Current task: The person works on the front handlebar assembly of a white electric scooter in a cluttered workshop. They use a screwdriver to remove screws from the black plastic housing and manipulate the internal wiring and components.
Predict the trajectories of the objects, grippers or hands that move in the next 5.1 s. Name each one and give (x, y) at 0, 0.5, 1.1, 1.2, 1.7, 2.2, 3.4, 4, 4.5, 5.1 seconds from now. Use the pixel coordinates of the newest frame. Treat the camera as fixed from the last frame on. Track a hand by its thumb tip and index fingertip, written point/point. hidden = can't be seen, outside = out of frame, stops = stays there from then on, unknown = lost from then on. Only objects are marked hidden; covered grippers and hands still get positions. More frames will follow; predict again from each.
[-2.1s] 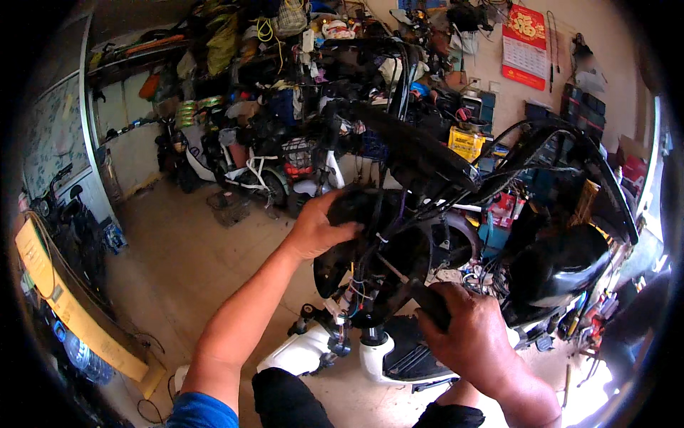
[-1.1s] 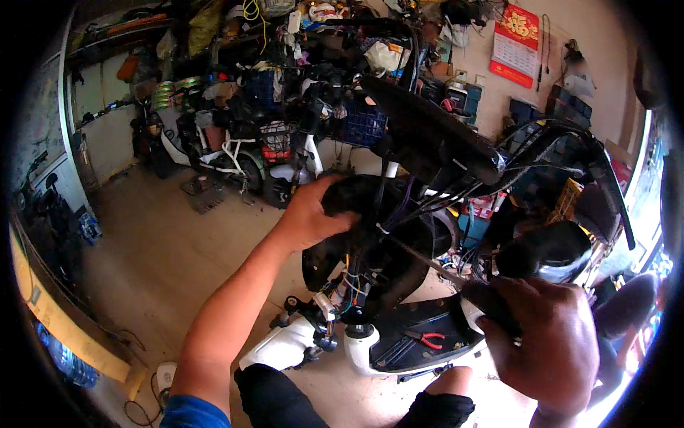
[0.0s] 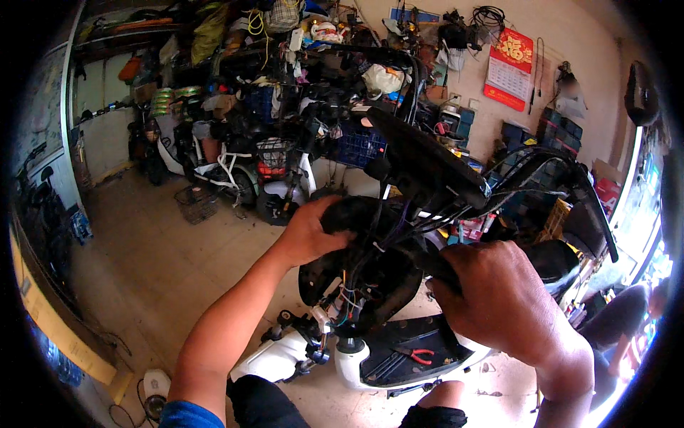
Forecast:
black-handled screwdriver: (423, 259) (423, 263) (423, 267) (422, 268) (422, 268) (434, 290) (400, 304) stops
right hand: (443, 287)/(455, 277) (441, 285)/(450, 275) (442, 291)/(448, 280) (442, 291)/(447, 278) (439, 293)/(446, 280) (455, 321)/(463, 298) (405, 333)/(415, 310) stops

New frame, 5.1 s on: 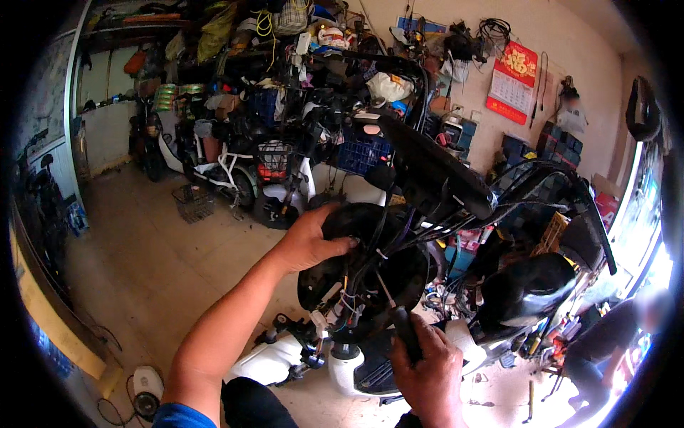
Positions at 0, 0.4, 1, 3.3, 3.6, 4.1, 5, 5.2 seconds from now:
black-handled screwdriver: (397, 310) (398, 310) (395, 314) (403, 311) (402, 312) (399, 311) (457, 377) (464, 371)
left hand: (353, 246)/(351, 213) (352, 244)/(355, 212) (351, 245)/(350, 215) (356, 245)/(345, 211) (353, 244)/(345, 211) (352, 245)/(345, 211) (323, 246)/(315, 221) (328, 246)/(322, 223)
right hand: (399, 342)/(412, 318) (400, 340)/(410, 320) (395, 345)/(409, 321) (408, 341)/(418, 320) (406, 341)/(413, 323) (404, 340)/(413, 321) (448, 401)/(450, 390) (453, 398)/(451, 388)

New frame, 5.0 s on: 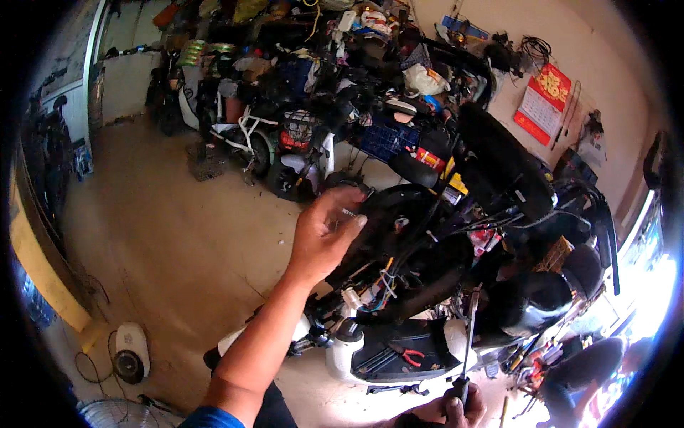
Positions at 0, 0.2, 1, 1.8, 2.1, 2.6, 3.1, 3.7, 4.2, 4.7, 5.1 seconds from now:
black-handled screwdriver: (464, 372) (471, 367) (457, 357) (446, 353) (446, 356) (428, 343) (432, 342) (418, 336) (423, 332) (430, 315) (421, 312)
black plastic scooter housing: (382, 231) (382, 231) (393, 228) (382, 229) (383, 229) (377, 223) (387, 216) (394, 219) (376, 222) (373, 216) (373, 214)
small metal screw: (349, 213) (354, 217) (403, 231) hidden hidden hidden hidden hidden hidden hidden hidden
left hand: (362, 220)/(357, 193) (366, 221)/(362, 196) (395, 229)/(397, 194) (399, 238)/(394, 200) (400, 239)/(388, 194) (390, 227)/(384, 195) (389, 232)/(387, 179) (390, 239)/(402, 174) (379, 226)/(387, 175) (382, 228)/(384, 178) (384, 231)/(385, 179)
right hand: (454, 395)/(454, 385) (458, 392)/(455, 383) (437, 371)/(439, 371) (430, 368)/(435, 370) (431, 370)/(435, 368) (427, 374)/(440, 349) (429, 375)/(443, 349) (419, 373)/(437, 346) (426, 372)/(448, 342) (428, 361)/(450, 323) (417, 361)/(433, 326)

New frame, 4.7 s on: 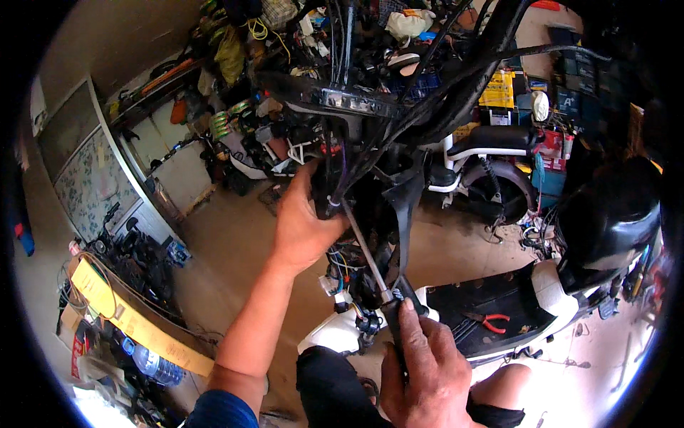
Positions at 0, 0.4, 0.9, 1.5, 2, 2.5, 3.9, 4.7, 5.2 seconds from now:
black-handled screwdriver: (387, 295) (392, 289) (386, 281) (383, 278) (380, 279) (375, 278) (369, 276) stops
black plastic scooter housing: (326, 203) (325, 202) (323, 200) (321, 197) (323, 191) (322, 193) (324, 189) stops
left hand: (344, 210)/(326, 163) (346, 212)/(328, 163) (315, 217)/(322, 164) (342, 213)/(331, 154) (345, 204)/(338, 161) (346, 203)/(339, 163) (337, 202)/(339, 161) (340, 202)/(339, 163) (344, 201)/(341, 165)
right hand: (401, 350)/(412, 303) (403, 348)/(409, 305) (394, 344)/(405, 293) (386, 332)/(397, 285) (383, 340)/(395, 286) (369, 347)/(394, 283) (369, 333)/(388, 283) (359, 341)/(384, 290) (363, 329)/(379, 291)

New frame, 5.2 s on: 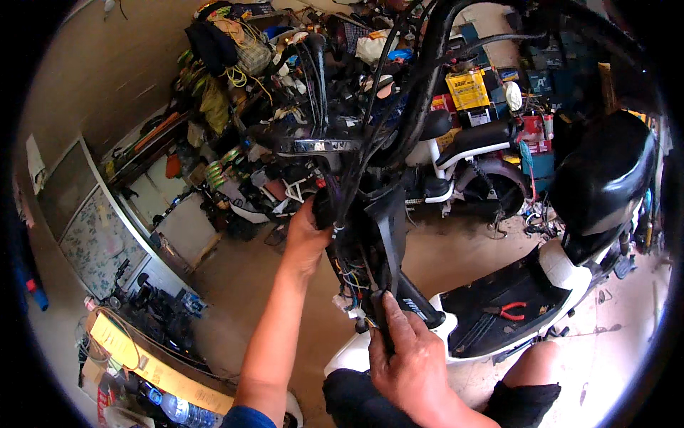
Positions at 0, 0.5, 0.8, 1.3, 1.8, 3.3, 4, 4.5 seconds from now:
black plastic scooter housing: (325, 218) (325, 219) (325, 220) (323, 218) (325, 220) (324, 221) (324, 223) (346, 228)
left hand: (344, 226)/(336, 194) (345, 226)/(337, 192) (347, 227)/(337, 191) (343, 229)/(333, 194) (345, 231)/(332, 190) (342, 229)/(333, 192) (338, 234)/(330, 197) (357, 229)/(340, 194)
right hand: (380, 335)/(388, 298) (376, 330)/(384, 298) (379, 338)/(386, 299) (379, 337)/(383, 301) (380, 335)/(383, 301) (382, 335)/(390, 300) (379, 336)/(387, 300) (393, 327)/(397, 295)

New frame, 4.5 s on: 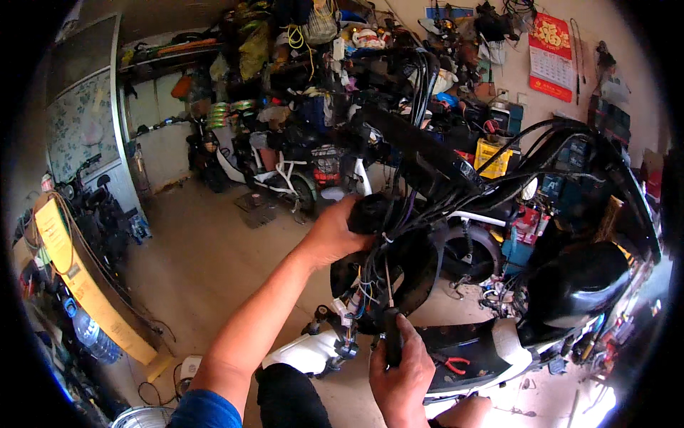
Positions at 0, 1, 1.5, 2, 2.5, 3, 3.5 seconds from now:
black plastic scooter housing: (364, 235) (347, 221) (349, 220) (347, 217) (343, 216) stops
left hand: (377, 241)/(372, 202) (369, 233)/(366, 194) (370, 235)/(368, 194) (364, 232)/(363, 191) (357, 230)/(364, 197) stops

